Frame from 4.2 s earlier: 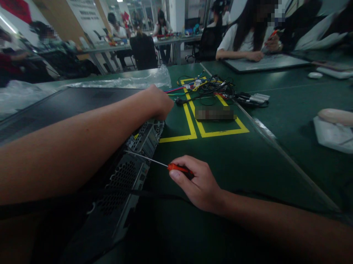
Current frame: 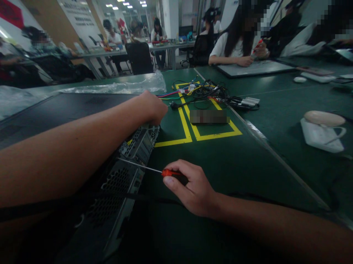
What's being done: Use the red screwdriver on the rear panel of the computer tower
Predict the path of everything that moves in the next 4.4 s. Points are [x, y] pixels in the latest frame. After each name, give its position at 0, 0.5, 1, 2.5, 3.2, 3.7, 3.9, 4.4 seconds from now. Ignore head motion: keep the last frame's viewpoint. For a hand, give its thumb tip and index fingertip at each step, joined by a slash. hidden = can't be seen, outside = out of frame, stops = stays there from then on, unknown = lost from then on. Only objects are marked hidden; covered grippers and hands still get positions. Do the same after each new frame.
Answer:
right hand: [165, 177]/[164, 176] [164, 183]/[168, 173] [164, 182]/[171, 177] [162, 182]/[170, 176] [162, 181]/[175, 180] [162, 182]/[175, 180] [162, 182]/[170, 173] [164, 177]/[165, 173]

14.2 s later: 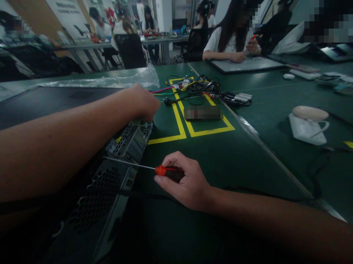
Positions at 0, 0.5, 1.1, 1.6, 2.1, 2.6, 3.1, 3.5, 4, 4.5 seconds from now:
right hand: [157, 179]/[162, 172] [157, 179]/[160, 172] [156, 179]/[160, 172] [155, 176]/[155, 176] [160, 180]/[163, 174] [163, 180]/[165, 169] [163, 174]/[162, 167] [162, 177]/[167, 171] [159, 179]/[166, 172] [161, 177]/[169, 170]

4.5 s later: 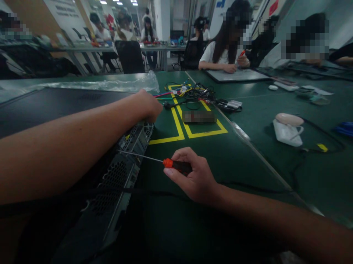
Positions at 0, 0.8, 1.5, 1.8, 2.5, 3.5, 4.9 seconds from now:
right hand: [166, 170]/[172, 164] [163, 171]/[165, 165] [164, 170]/[163, 165] [161, 176]/[165, 163] stops

